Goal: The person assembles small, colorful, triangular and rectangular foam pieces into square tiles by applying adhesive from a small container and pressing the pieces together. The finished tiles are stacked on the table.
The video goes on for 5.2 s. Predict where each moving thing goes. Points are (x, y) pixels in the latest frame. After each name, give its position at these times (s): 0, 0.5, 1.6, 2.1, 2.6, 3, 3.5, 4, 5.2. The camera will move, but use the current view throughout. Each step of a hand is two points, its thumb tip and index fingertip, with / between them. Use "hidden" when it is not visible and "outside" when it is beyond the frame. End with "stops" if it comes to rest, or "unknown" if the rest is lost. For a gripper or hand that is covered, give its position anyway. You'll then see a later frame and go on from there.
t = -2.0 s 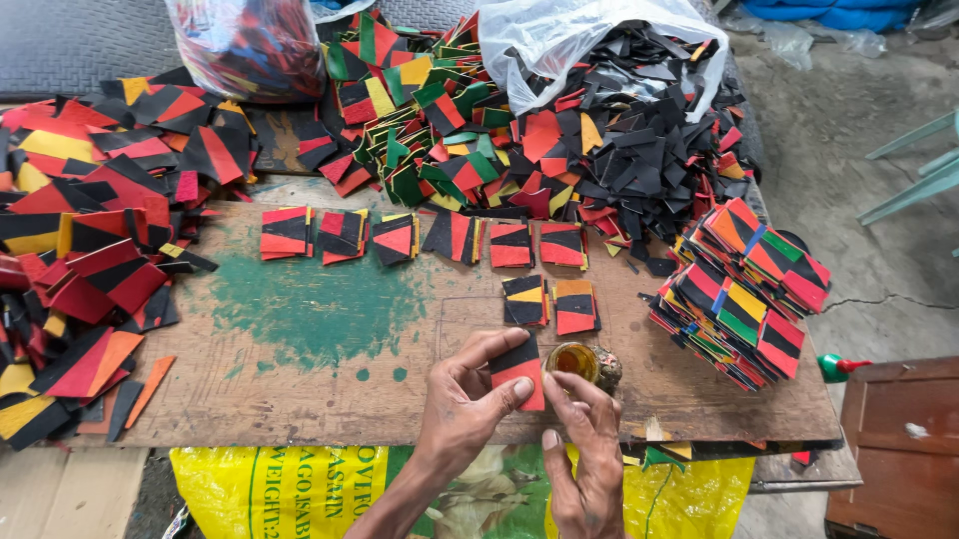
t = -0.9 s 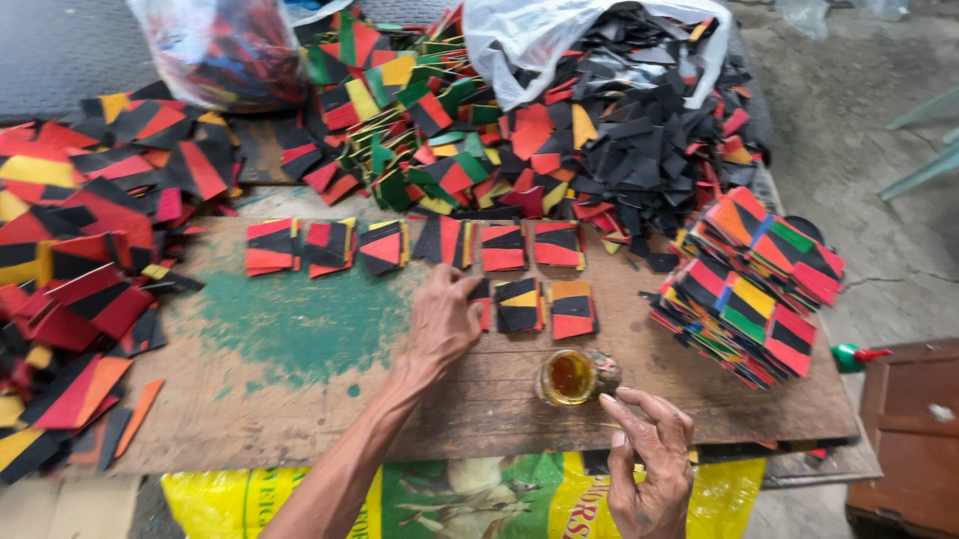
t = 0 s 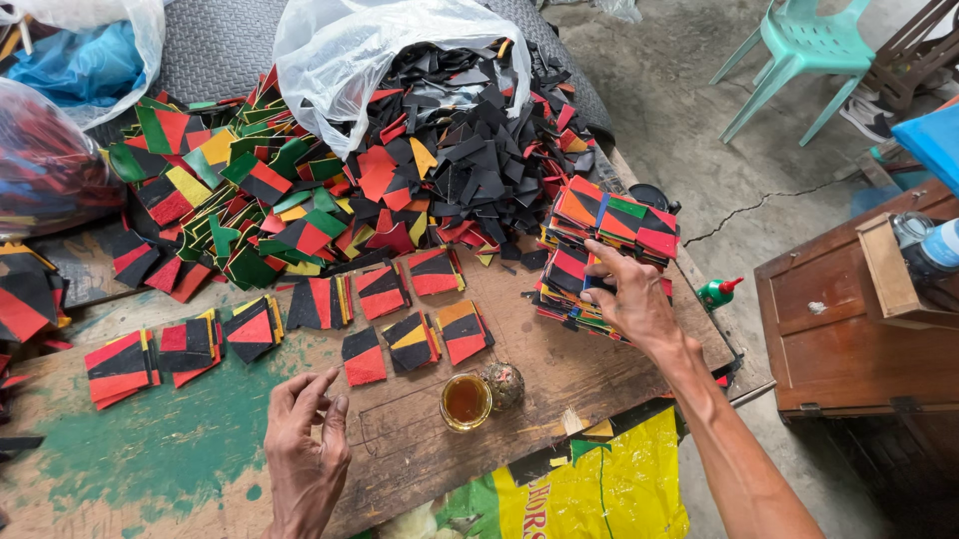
thin blue and red foam strip: (587, 275) (591, 273) (410, 431) (419, 453) (428, 448) (433, 449) (428, 444) (430, 439) (420, 431)
left hand: (343, 400)/(332, 366) (341, 407)/(329, 370) (406, 454)/(411, 432) (413, 469)/(416, 431) (414, 472)/(420, 421) (424, 470)/(430, 422) (421, 463)/(421, 414) (421, 459)/(422, 411) (416, 451)/(412, 399)
right hand: (583, 297)/(586, 241) (597, 276)/(595, 238) (508, 416)/(475, 410) (506, 410)/(483, 411) (449, 476)/(433, 412) (454, 473)/(430, 413) (471, 475)/(425, 453) (480, 474)/(436, 454) (468, 501)/(425, 490)

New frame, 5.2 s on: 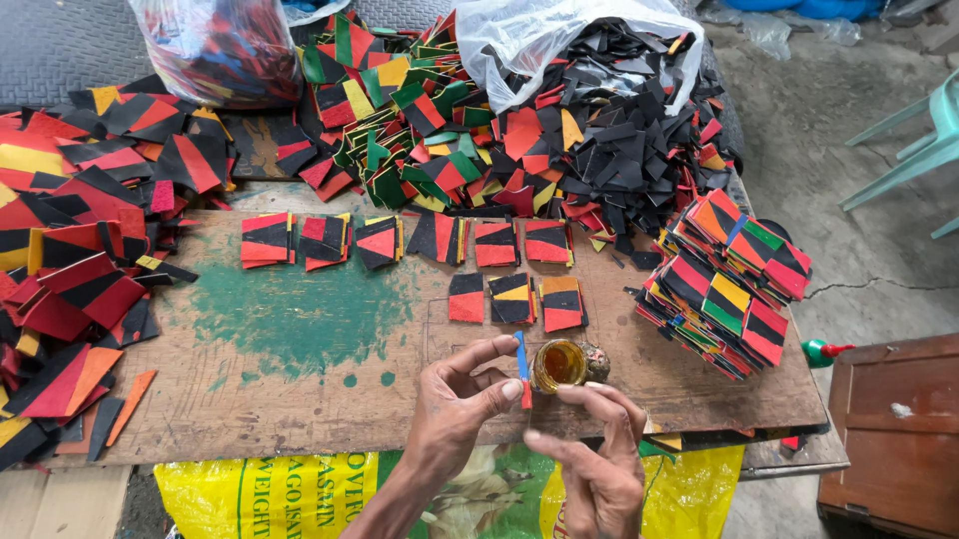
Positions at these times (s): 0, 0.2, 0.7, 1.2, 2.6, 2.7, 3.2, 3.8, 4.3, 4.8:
thin blue and red foam strip: (523, 370) (535, 384) (539, 388) (528, 371) (512, 372) (517, 378) (529, 387) (532, 392) (534, 390) (532, 383)
left hand: (521, 385)/(519, 340) (526, 406)/(531, 359) (531, 405)/(536, 362) (523, 389)/(523, 345) (495, 387)/(491, 354) (502, 386)/(498, 348) (525, 392)/(522, 338) (523, 389)/(526, 354) stops
right hand: (561, 446)/(535, 419) (568, 421)/(556, 361) (554, 424)/(544, 359) (561, 444)/(537, 398) (600, 379)/(573, 374) (604, 377)/(577, 374) (543, 408)/(556, 342) (548, 407)/(551, 356) (550, 409)/(547, 359) (565, 416)/(550, 388)

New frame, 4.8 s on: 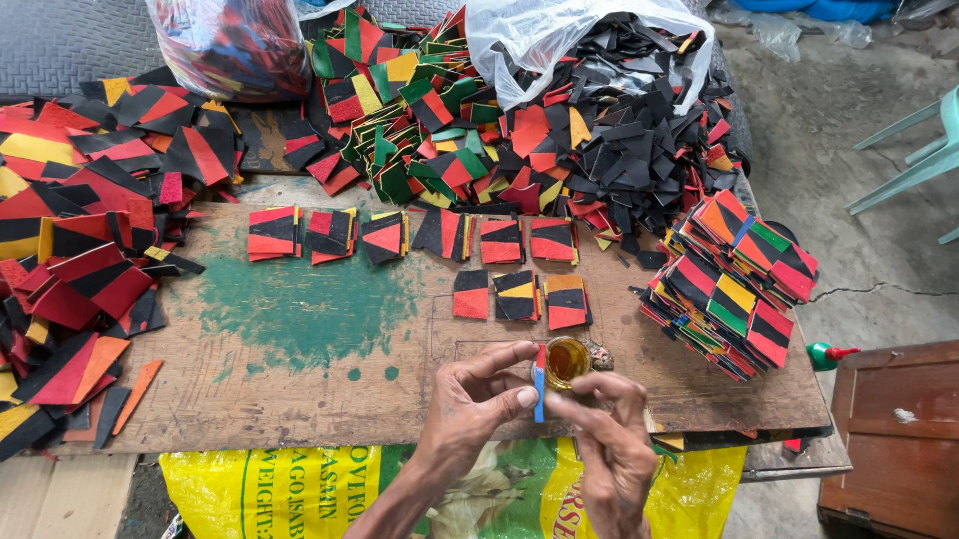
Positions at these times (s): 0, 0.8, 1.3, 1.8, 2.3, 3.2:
left hand: (533, 395)/(535, 349) (530, 397)/(531, 348) (532, 395)/(533, 345) (521, 385)/(519, 338) (532, 405)/(536, 353) (525, 388)/(520, 340)
right hand: (571, 418)/(558, 389) (561, 424)/(545, 390) (547, 433)/(544, 371) (570, 448)/(545, 416) (582, 423)/(554, 375) (567, 441)/(545, 397)

